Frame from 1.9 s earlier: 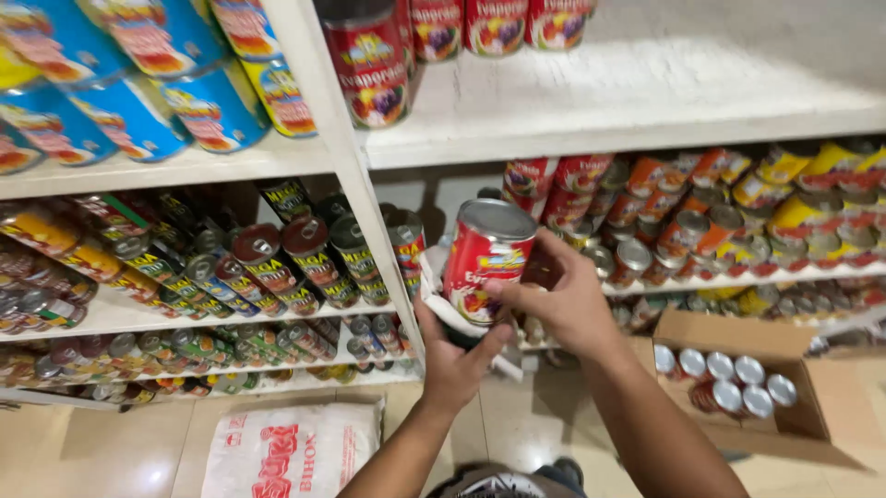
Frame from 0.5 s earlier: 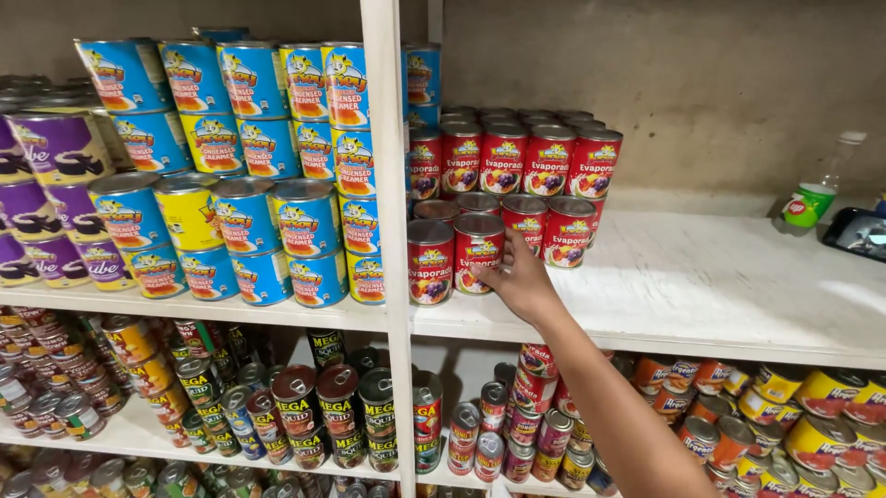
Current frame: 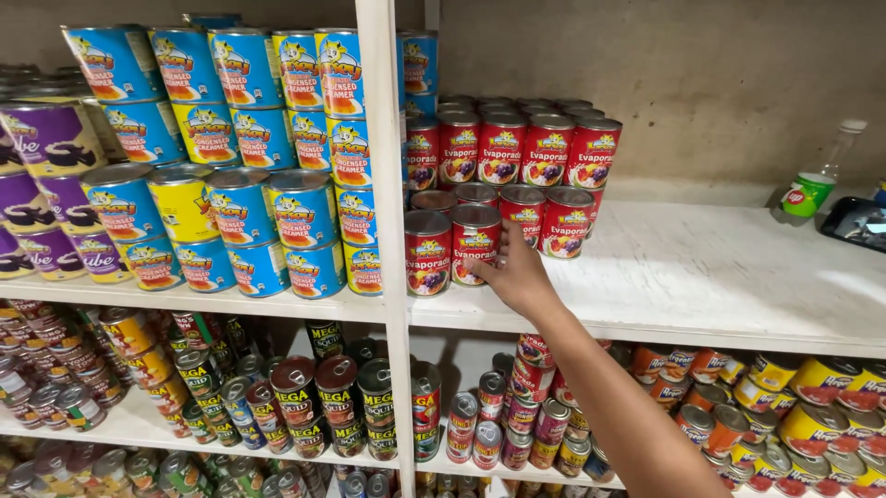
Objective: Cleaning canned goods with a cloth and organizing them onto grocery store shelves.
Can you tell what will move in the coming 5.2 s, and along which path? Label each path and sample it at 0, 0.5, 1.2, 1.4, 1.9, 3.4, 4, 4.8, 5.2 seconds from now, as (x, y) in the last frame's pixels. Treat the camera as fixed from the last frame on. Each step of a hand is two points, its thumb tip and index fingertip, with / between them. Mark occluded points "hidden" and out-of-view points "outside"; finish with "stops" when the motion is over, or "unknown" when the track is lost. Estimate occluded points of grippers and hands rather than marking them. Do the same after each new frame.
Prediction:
red Evaporada milk can: (475, 245) (482, 282) stops
right hand: (464, 265)/(499, 225) (524, 424)/(542, 368) outside outside outside outside outside outside outside

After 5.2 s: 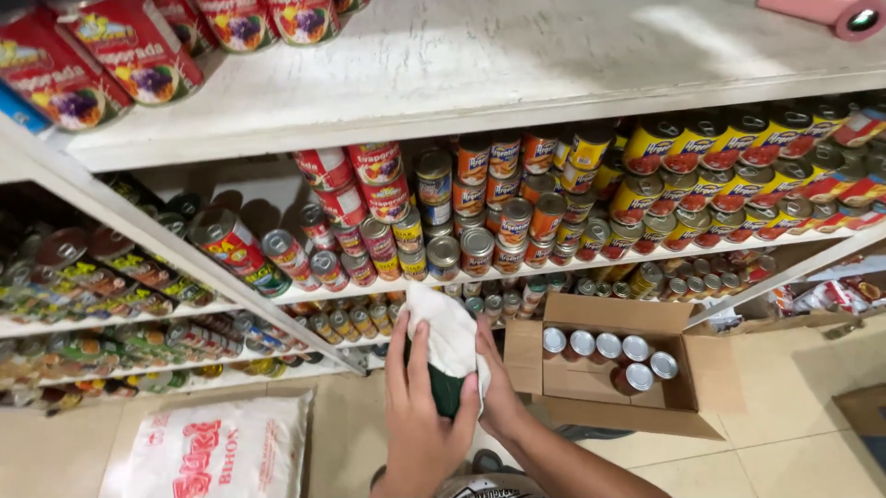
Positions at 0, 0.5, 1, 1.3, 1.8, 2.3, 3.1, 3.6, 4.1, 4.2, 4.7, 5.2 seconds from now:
red Evaporada milk can: (464, 367) (430, 355) (343, 381) (321, 368) (306, 371) (357, 344) (411, 334) (358, 356) (353, 347) (356, 346) (351, 338) (384, 333)
white cloth with green scouring pad: (444, 353) (405, 383) (316, 366) (295, 369) (281, 362) (333, 377) (389, 370) (338, 368) (333, 383) (332, 378) (322, 364) (357, 362)
left hand: (475, 383)/(424, 328) (406, 384)/(380, 336) (343, 401)/(313, 343) (307, 384)/(285, 320) (285, 368)/(275, 307) (357, 400)/(312, 339) (396, 389)/(360, 329) (334, 374)/(305, 318) (330, 389)/(304, 331) (334, 391)/(302, 328) (309, 358)/(302, 296) (358, 370)/(329, 301)
right hand: (476, 342)/(462, 312) (464, 338)/(441, 318) (389, 351)/(372, 330) (359, 346)/(348, 322) (323, 371)/(341, 327) (388, 340)/(393, 307) (422, 331)/(429, 303) (371, 366)/(374, 314) (362, 353)/(371, 316) (368, 346)/(372, 314) (375, 339)/(374, 303) (387, 354)/(398, 305)

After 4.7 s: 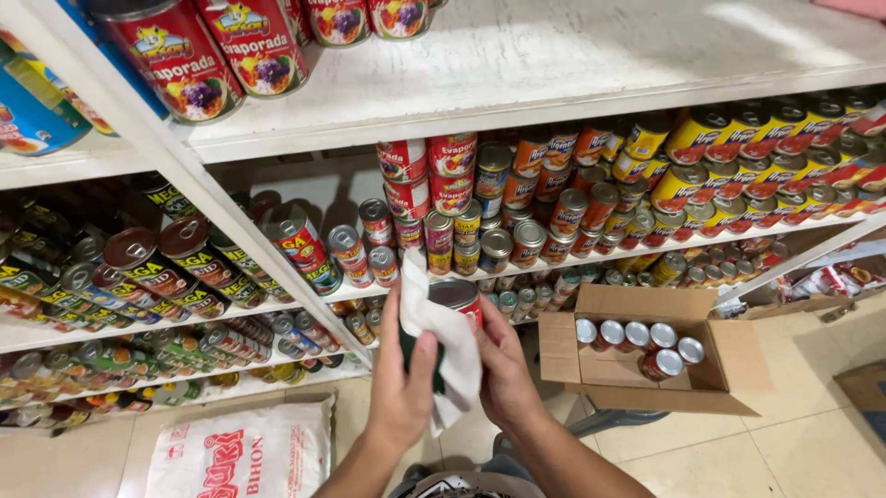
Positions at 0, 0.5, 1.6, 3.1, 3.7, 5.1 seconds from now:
red Evaporada milk can: (457, 321) (486, 316) (540, 293) (477, 332) (453, 368) (517, 292)
white cloth with green scouring pad: (436, 346) (473, 342) (536, 329) (423, 367) (395, 391) (473, 338)
left hand: (429, 339)/(404, 284) (476, 349)/(438, 286) (537, 325)/(494, 275) (438, 379)/(425, 323) (417, 400)/(407, 351) (502, 347)/(472, 304)
right hand: (470, 324)/(456, 292) (477, 339)/(476, 293) (543, 309)/(528, 260) (455, 365)/(497, 282) (440, 395)/(480, 305) (529, 294)/(529, 236)

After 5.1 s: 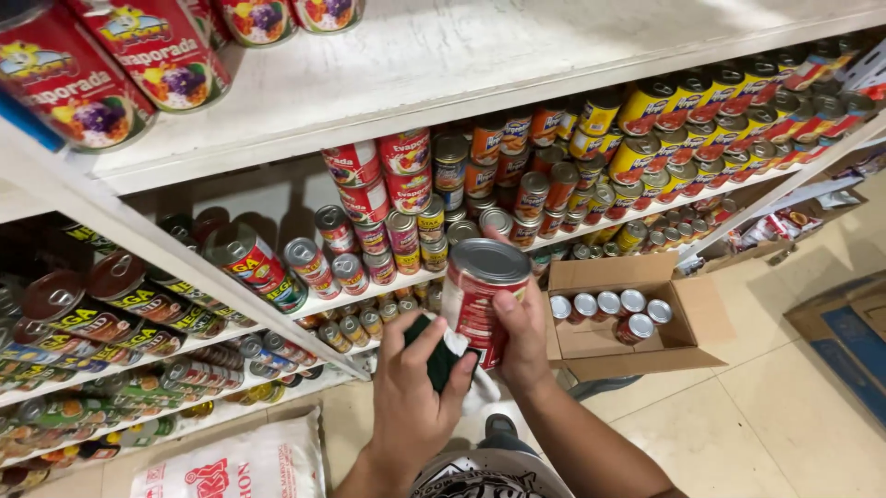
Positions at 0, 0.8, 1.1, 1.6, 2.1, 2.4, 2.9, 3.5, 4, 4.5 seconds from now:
red Evaporada milk can: (483, 299) (475, 318) (464, 289) (446, 300) (422, 327) (429, 314) (420, 312) (479, 286) (477, 257) (441, 265)
white cloth with green scouring pad: (443, 354) (443, 331) (445, 343) (405, 352) (379, 361) (374, 367) (381, 370) (445, 349) (463, 297) (427, 265)
left hand: (475, 358)/(437, 319) (465, 326)/(431, 281) (483, 351)/(451, 312) (437, 358)/(399, 315) (401, 356)/(370, 313) (416, 366)/(374, 328) (419, 368)/(375, 330) (471, 351)/(433, 312) (473, 287)/(439, 255) (432, 245)/(406, 225)
right hand: (496, 302)/(489, 237) (498, 323)/(466, 267) (495, 284)/(465, 249) (464, 305)/(446, 260) (447, 331)/(430, 283) (455, 318)/(438, 280) (443, 312)/(432, 249) (505, 286)/(490, 236) (503, 229)/(472, 216) (463, 224)/(444, 226)

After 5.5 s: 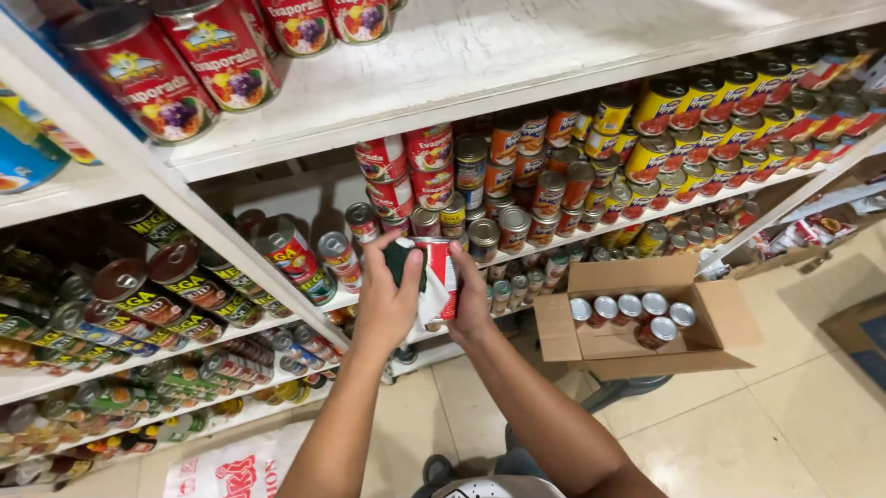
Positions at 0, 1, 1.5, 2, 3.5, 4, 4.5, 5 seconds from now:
red Evaporada milk can: (436, 281) (430, 274) (452, 261) (479, 252) (434, 276) (423, 277) (436, 278) (473, 270)
white cloth with green scouring pad: (415, 277) (409, 276) (438, 291) (472, 294) (389, 284) (374, 296) (393, 285) (437, 269)
left hand: (420, 257)/(399, 236) (424, 262)/(394, 231) (449, 271)/(417, 240) (478, 272)/(450, 250) (407, 262)/(391, 263) (393, 265)/(374, 270) (411, 262)/(391, 266) (444, 247)/(429, 240)
right hand: (461, 240)/(435, 247) (453, 244)/(424, 245) (481, 224)/(450, 236) (511, 220)/(476, 230) (414, 314)/(422, 241) (403, 313)/(418, 242) (416, 313)/(429, 243) (456, 306)/(462, 235)

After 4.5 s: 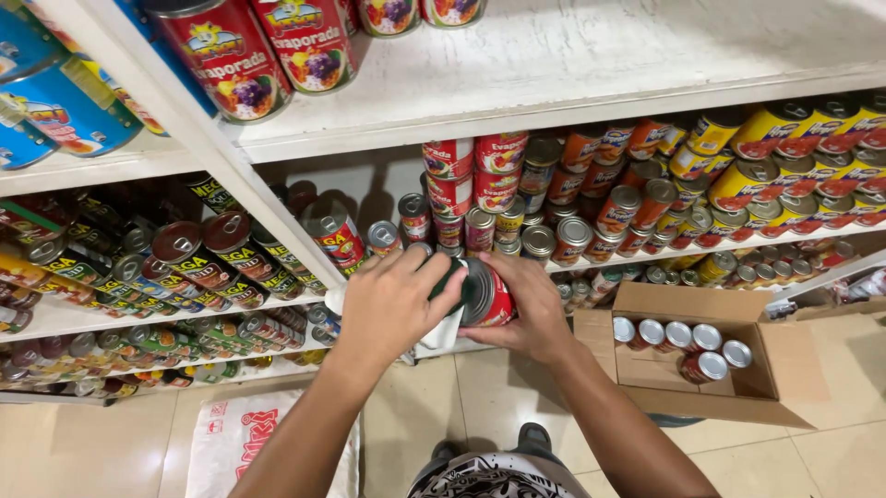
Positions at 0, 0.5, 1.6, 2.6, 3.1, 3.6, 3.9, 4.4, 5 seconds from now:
red Evaporada milk can: (483, 295) (525, 291) (543, 365) (536, 247) (499, 271) (513, 283) (534, 260) (543, 268) (527, 268)
white cloth with green scouring pad: (438, 297) (486, 285) (532, 335) (467, 347) (464, 336) (456, 309) (505, 313) (510, 313) (496, 321)
left hand: (461, 276)/(438, 276) (497, 263)/(482, 252) (554, 316)/(562, 300) (477, 327)/(469, 302) (486, 335)/(457, 308) (448, 257)/(460, 260) (538, 315)/(531, 297) (479, 278)/(485, 253) (481, 307)/(472, 281)
right hand: (457, 327)/(482, 257) (500, 326)/(519, 253) (538, 337)/(515, 292) (600, 229)/(538, 217) (542, 247)/(499, 251) (526, 269)/(544, 258) (556, 247)/(549, 243) (581, 263)/(555, 247) (578, 263)/(527, 250)

